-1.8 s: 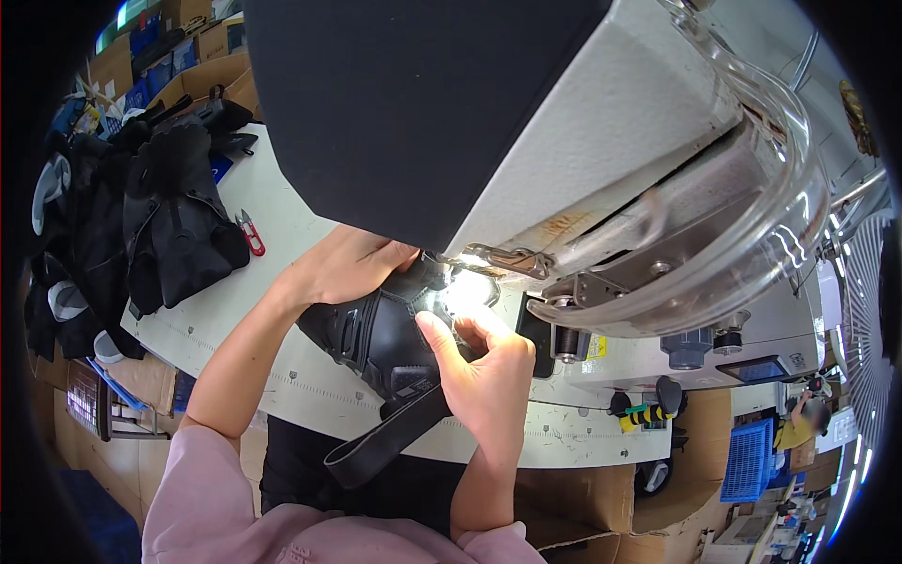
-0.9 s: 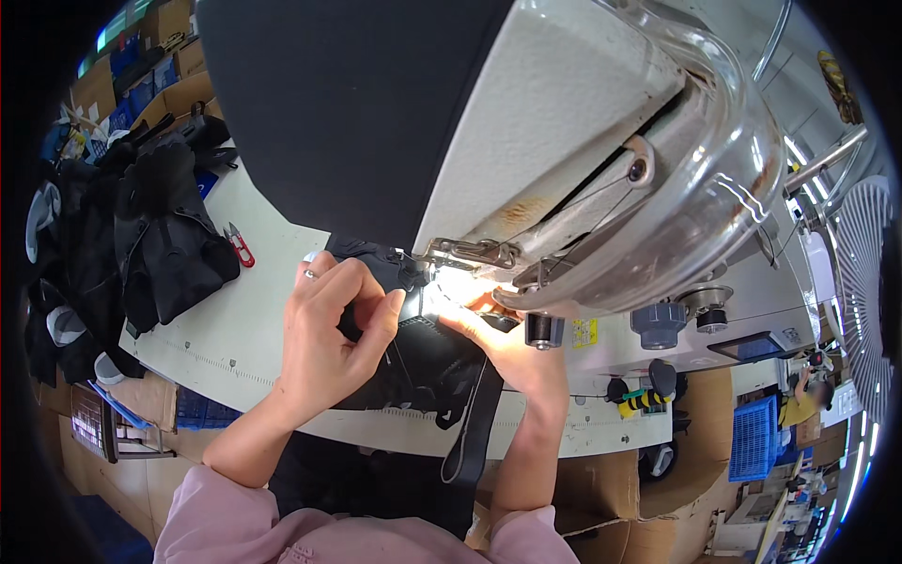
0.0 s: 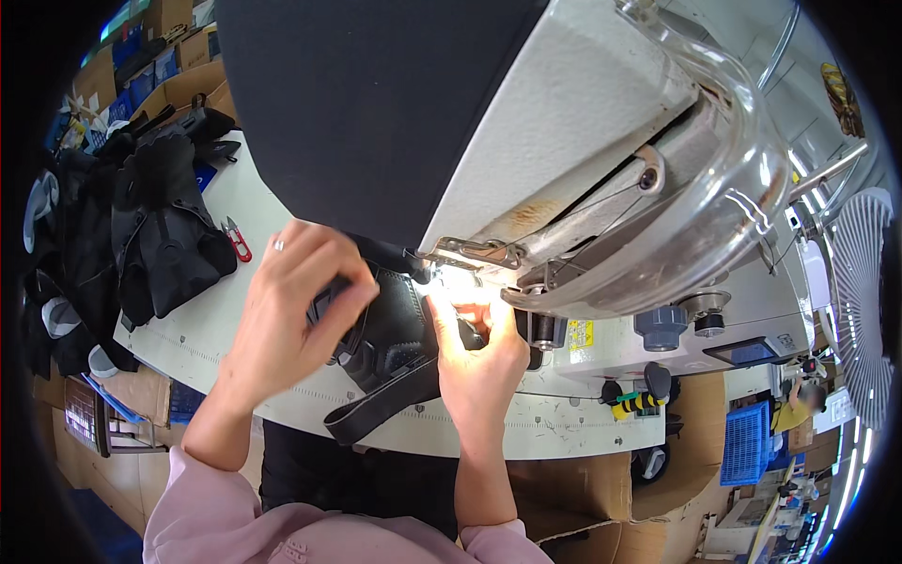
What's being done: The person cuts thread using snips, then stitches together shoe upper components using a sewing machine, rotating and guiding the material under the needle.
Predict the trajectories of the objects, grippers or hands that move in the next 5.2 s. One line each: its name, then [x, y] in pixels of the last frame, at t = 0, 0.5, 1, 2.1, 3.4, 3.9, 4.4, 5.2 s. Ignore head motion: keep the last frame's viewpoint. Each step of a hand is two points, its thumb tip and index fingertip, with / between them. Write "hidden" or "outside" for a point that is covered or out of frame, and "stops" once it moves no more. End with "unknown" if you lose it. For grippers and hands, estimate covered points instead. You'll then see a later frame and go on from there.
black shoe upper: [383, 327] [376, 304] [373, 302] [375, 309] [365, 296] [369, 289] [375, 296] [377, 302]
left hand: [367, 291]/[354, 283] [392, 402]/[417, 337] [356, 365]/[394, 320] [340, 327]/[390, 294] [390, 379]/[406, 327] [354, 345]/[388, 298] [335, 302]/[396, 277] [337, 312]/[393, 274]
right hand: [438, 312]/[459, 306] [505, 296]/[499, 295] [454, 273]/[456, 261] [461, 273]/[462, 266] [441, 293]/[448, 277] [442, 289]/[451, 271] [445, 289]/[457, 289] [441, 292]/[443, 277]

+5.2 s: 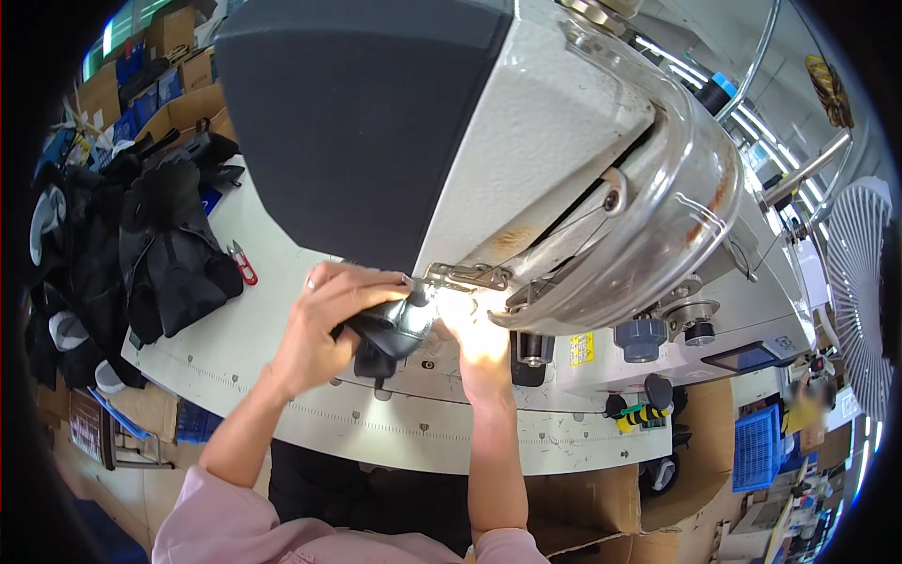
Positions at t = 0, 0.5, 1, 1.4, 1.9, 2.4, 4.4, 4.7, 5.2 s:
left hand: [345, 334]/[399, 297] [347, 325]/[397, 286] [350, 317]/[393, 277] [349, 325]/[390, 284] [350, 320]/[388, 280] [360, 300]/[385, 277] [349, 319]/[393, 288] [356, 315]/[394, 283] [350, 314]/[388, 276]
right hand: [446, 314]/[447, 299] [442, 309]/[452, 298] [449, 303]/[449, 287] [454, 303]/[456, 287] [454, 303]/[453, 288] [456, 298]/[453, 285] [415, 336]/[430, 301] [427, 326]/[436, 293] [429, 321]/[436, 298]

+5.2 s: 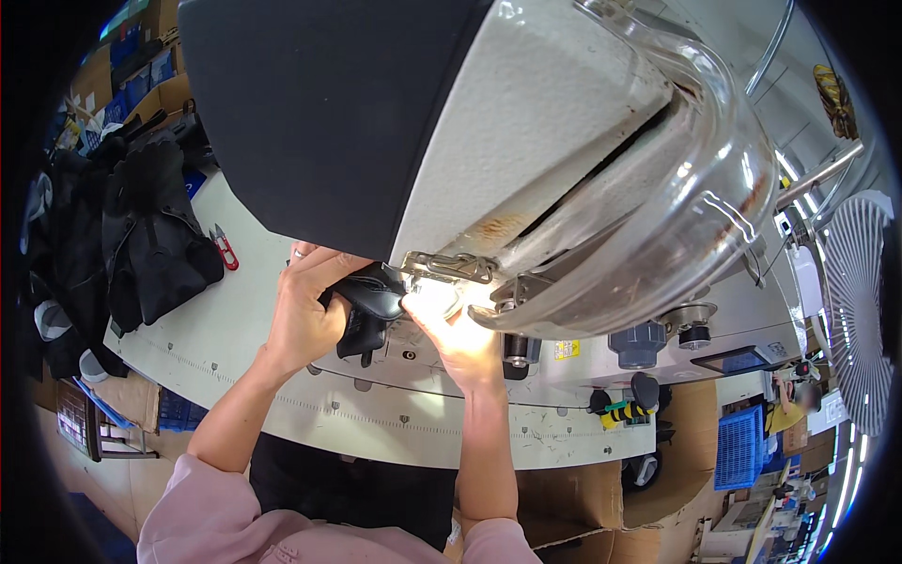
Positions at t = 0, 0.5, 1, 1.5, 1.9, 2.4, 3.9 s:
black shoe upper: [366, 299] [370, 302] [237, 258] [259, 433] [366, 411] [347, 384] [349, 375]
left hand: [332, 302]/[371, 264] [334, 302]/[372, 260] [195, 232]/[182, 183] [224, 292]/[260, 335] [391, 287]/[380, 307] [381, 255]/[389, 245] [388, 249]/[389, 232]
right hand: [413, 311]/[421, 288] [412, 311]/[417, 294] [309, 359]/[299, 342] [301, 413]/[310, 392] [416, 358]/[413, 357] [395, 330]/[407, 338] [410, 331]/[411, 329]

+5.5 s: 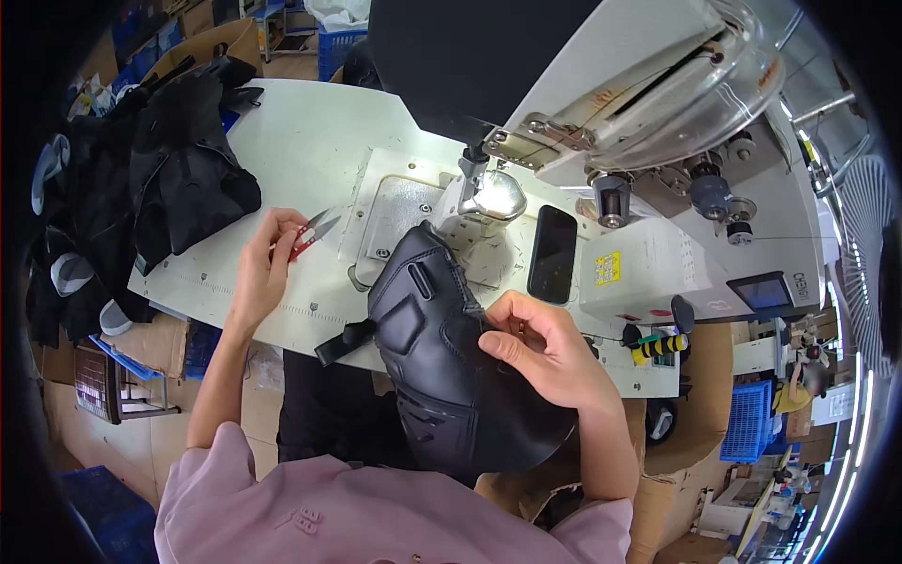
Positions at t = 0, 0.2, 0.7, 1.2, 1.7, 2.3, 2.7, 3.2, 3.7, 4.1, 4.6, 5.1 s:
black shoe upper: [451, 367] [450, 365] [503, 355] [518, 352] [513, 362] [496, 363] [525, 363] [523, 370] [633, 458] hidden hidden hidden
black shoe upper: [189, 172] [189, 172] [189, 172] [189, 172] [189, 172] [189, 172] [189, 172] [189, 172] [189, 172] [189, 172] [177, 228] [327, 394]
red thread snips: [307, 235] [346, 258] [335, 300] [386, 369] [362, 319] [401, 253] [496, 333] [499, 338] [379, 227] [293, 169] stops
left hand: [297, 242]/[303, 232] [345, 257]/[356, 228] [341, 323]/[352, 281] [390, 384]/[394, 361] [385, 339]/[390, 307] [420, 275]/[425, 250] [482, 349]/[504, 323] [497, 362]/[503, 342] [396, 253]/[393, 216] [165, 120]/[139, 90] [94, 141]/[116, 108] [180, 176]/[323, 197]
right hand: [482, 341]/[491, 340] [478, 341]/[491, 340] [454, 413]/[490, 384] [462, 400]/[470, 402] [470, 431]/[477, 437] [469, 442]/[485, 442] [594, 390]/[606, 378] [585, 407]/[589, 405] [701, 513]/[709, 510] [728, 498]/[737, 494] [372, 312]/[324, 303] [344, 435]/[351, 393]

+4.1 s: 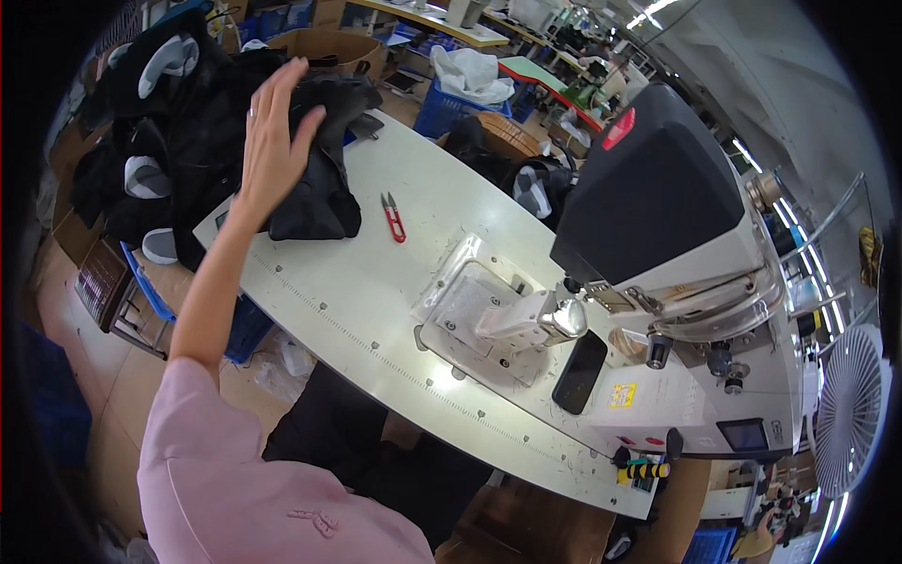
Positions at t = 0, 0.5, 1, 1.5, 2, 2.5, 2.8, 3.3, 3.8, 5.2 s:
black shoe upper: [313, 169] [318, 223] [370, 418] [465, 380] [455, 365] [453, 364] [447, 363] [461, 365] [473, 357] [477, 352]
red thread snips: [393, 219] [393, 219] [393, 219] [393, 219] [393, 219] [393, 219] [393, 219] [374, 196] [430, 203] [430, 203]
left hand: [322, 115]/[316, 72] [282, 93]/[303, 77] [421, 214]/[467, 272] [540, 289]/[530, 296] [516, 287]/[522, 263] [518, 284]/[522, 263] [508, 280]/[518, 262] [379, 243]/[386, 216] [437, 401]/[496, 364] [446, 383]/[521, 361]
right hand: outside [450, 367]/[423, 346] [409, 451]/[424, 422] [533, 347]/[531, 353] [520, 344]/[521, 350] [518, 344]/[523, 345] [518, 343]/[523, 346] [526, 356]/[520, 370] [526, 350]/[525, 351] [535, 350]/[539, 344]

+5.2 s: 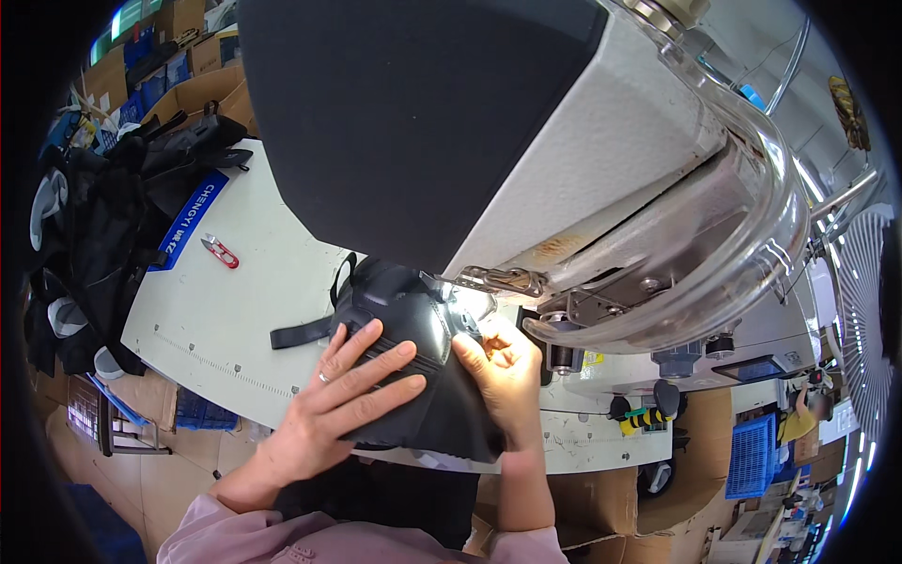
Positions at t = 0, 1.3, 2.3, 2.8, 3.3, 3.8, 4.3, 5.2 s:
black shoe upper: [402, 360] [366, 342] [370, 349] [420, 364] [402, 352] [377, 333] [370, 330] [358, 317]
left hand: [356, 422]/[417, 381] [345, 312]/[339, 247] [356, 327]/[344, 257] [424, 399]/[392, 364] [392, 366]/[365, 313] [367, 299]/[367, 248] [369, 283]/[362, 234] [374, 261]/[388, 239]
right hand: [457, 343]/[463, 331] [409, 356]/[443, 328] [421, 357]/[447, 330] [477, 353]/[480, 323] [453, 348]/[470, 323] [429, 337]/[459, 320] [413, 354]/[456, 322] [403, 351]/[457, 317]

